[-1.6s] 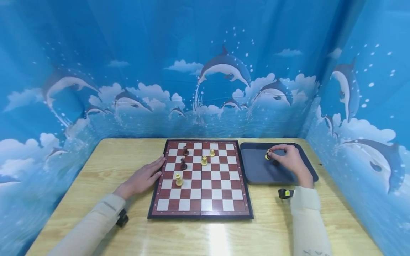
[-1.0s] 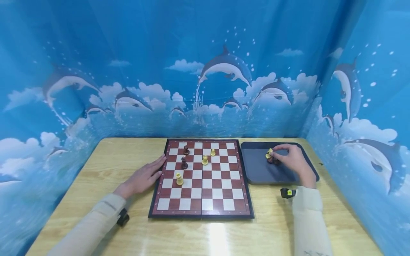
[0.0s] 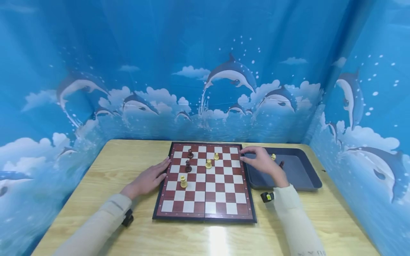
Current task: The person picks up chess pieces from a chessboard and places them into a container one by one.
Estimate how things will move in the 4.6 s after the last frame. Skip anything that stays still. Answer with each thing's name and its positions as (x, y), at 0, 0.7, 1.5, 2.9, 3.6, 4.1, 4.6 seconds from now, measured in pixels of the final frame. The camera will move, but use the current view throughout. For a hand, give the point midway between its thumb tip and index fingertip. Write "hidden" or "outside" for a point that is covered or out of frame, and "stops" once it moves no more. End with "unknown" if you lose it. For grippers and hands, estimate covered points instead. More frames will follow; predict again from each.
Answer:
cream chess pawn: (217, 156) (217, 156) (216, 158) (230, 157) (248, 159) (255, 159) (269, 159)
right hand: (239, 155) (217, 156) (215, 159) (230, 157) (248, 159) (255, 159) (270, 158)

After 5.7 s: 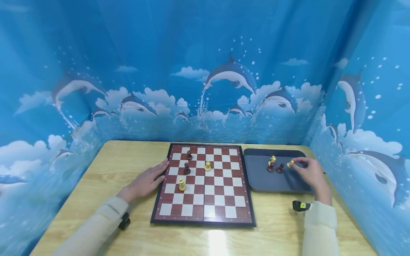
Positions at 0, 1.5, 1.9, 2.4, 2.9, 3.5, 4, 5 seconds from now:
cream chess rook: (208, 166) (208, 166) (208, 166) (208, 166) (208, 166) (208, 166) (206, 162) (219, 162)
right hand: (290, 164) (277, 158) (252, 160) (224, 164) (211, 164) (207, 166) (205, 163) (217, 162)

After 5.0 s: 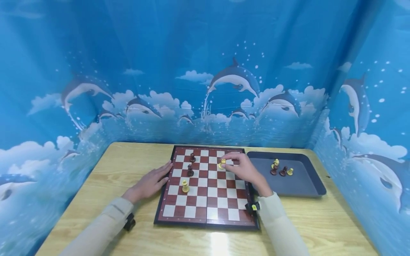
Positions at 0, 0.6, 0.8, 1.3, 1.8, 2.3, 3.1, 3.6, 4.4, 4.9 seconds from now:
cream chess rook: (222, 164) (238, 158) (245, 156) (261, 153) (274, 154) (283, 158) (281, 168) stops
right hand: (220, 164) (236, 157) (244, 155) (261, 151) (273, 152) (282, 157) (283, 155) (272, 151) (219, 163) (193, 167)

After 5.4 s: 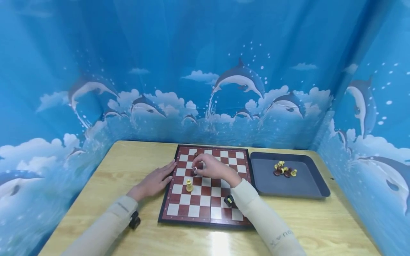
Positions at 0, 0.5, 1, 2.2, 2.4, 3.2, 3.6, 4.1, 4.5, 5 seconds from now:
dark brown chess bishop: (195, 171) (193, 168) (198, 168) (249, 161) (257, 159) (276, 161) (275, 166) (270, 163) stops
right hand: (192, 169) (191, 167) (197, 166) (248, 158) (256, 156) (276, 156) (277, 157) (279, 155) (279, 153) (273, 152)

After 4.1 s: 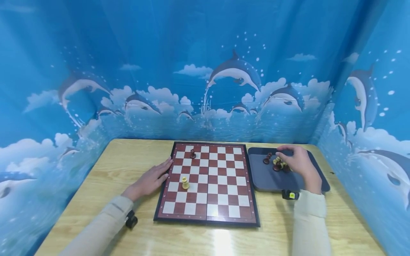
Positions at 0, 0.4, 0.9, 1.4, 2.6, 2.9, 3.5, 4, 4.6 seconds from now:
tall cream chess queen: (185, 183) (185, 183) (185, 183) (185, 183) (185, 183) (185, 183) (184, 184) (188, 179) (214, 165)
right hand: (276, 151) (277, 149) (270, 148) (255, 151) (187, 178) (182, 181) (181, 184) (185, 178) (211, 163)

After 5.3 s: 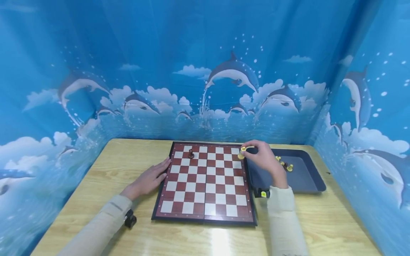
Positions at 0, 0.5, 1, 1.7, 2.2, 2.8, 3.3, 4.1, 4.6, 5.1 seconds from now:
tall cream chess queen: (242, 153) (255, 152) (267, 152) (249, 164) stops
right hand: (242, 150) (256, 148) (268, 148) (275, 149) (275, 147) (266, 145) (251, 147) (210, 158) (191, 151) (188, 153)

